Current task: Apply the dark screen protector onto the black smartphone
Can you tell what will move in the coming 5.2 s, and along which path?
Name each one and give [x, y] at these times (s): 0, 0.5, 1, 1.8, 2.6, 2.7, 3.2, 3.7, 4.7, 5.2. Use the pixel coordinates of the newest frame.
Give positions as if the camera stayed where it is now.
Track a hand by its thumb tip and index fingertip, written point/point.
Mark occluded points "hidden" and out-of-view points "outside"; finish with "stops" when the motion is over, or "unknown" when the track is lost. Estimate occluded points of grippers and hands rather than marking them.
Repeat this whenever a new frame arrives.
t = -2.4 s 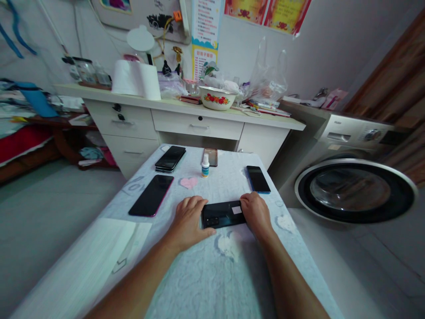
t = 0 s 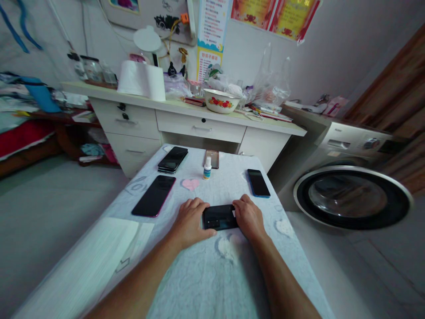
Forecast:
right hand: [236, 205]/[232, 208] [224, 206]/[222, 210] [230, 204]/[226, 207] [247, 201]/[243, 205] [234, 203]/[230, 207] [233, 203]/[229, 208] [224, 206]/[219, 209] [236, 201]/[231, 203] [249, 200]/[244, 203] [252, 205]/[246, 206]

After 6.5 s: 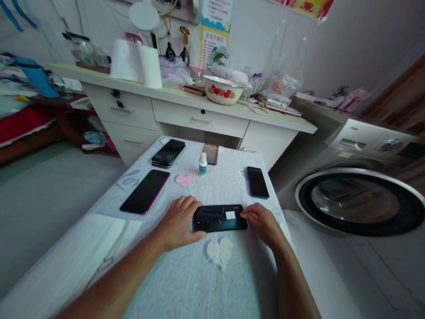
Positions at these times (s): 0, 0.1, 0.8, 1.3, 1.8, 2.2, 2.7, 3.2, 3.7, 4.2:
right hand: [246, 214]/[243, 215] [245, 211]/[242, 212] [236, 208]/[229, 208] [232, 205]/[226, 207] [217, 207]/[210, 208] [222, 206]/[216, 206] [214, 207]/[208, 207] [233, 203]/[228, 203] [225, 204]/[221, 205] [217, 207]/[212, 208]

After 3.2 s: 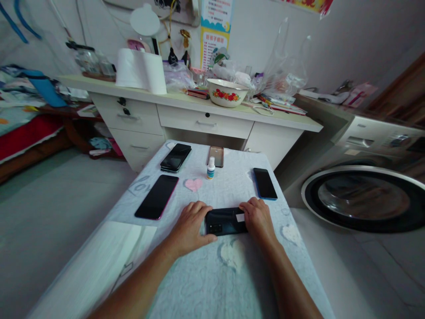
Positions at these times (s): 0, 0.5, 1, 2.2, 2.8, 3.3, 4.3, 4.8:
left hand: [212, 238]/[215, 212] [213, 237]/[214, 212] [213, 238]/[214, 213] [209, 231]/[211, 204] [210, 232]/[212, 208] stops
right hand: [244, 207]/[239, 207] [237, 208]/[232, 209] [228, 212]/[223, 212] [230, 220]/[222, 220] [229, 210]/[224, 209] [225, 222]/[218, 222] [241, 211]/[236, 211] [232, 216]/[227, 217]

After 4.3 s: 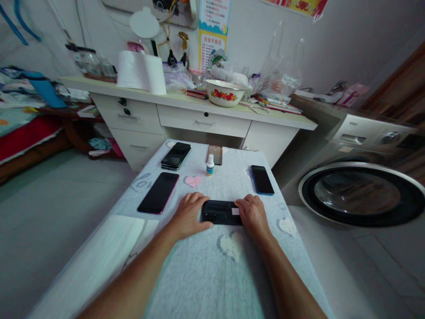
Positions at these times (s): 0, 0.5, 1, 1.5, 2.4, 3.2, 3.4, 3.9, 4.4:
right hand: [239, 204]/[234, 204] [230, 209]/[226, 210] [222, 218]/[217, 220] [224, 228]/[217, 232] [242, 206]/[236, 205] [227, 219]/[219, 218] [229, 216]/[222, 215] [243, 206]/[238, 205] [241, 209]/[236, 210]

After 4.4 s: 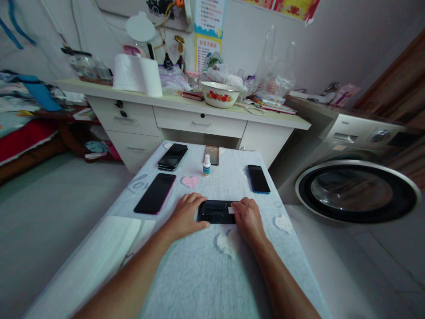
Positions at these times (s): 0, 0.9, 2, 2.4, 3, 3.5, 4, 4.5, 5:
right hand: [236, 207]/[231, 209] [232, 213]/[225, 213] [229, 216]/[223, 217] [228, 216]/[221, 217] [240, 210]/[234, 211] [242, 213]/[234, 212] [236, 215]/[229, 216] [226, 218]/[220, 220] [226, 217]/[219, 217]

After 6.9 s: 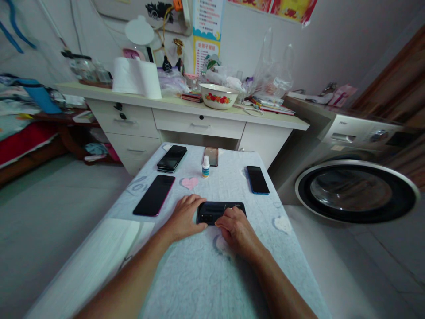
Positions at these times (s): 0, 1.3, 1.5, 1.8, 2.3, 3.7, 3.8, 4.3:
right hand: [223, 227]/[217, 229] [221, 224]/[216, 227] [219, 220]/[216, 225] [218, 213]/[213, 214] [219, 208]/[215, 209] [220, 207]/[216, 207] [222, 206]/[217, 205] [235, 203]/[231, 203]

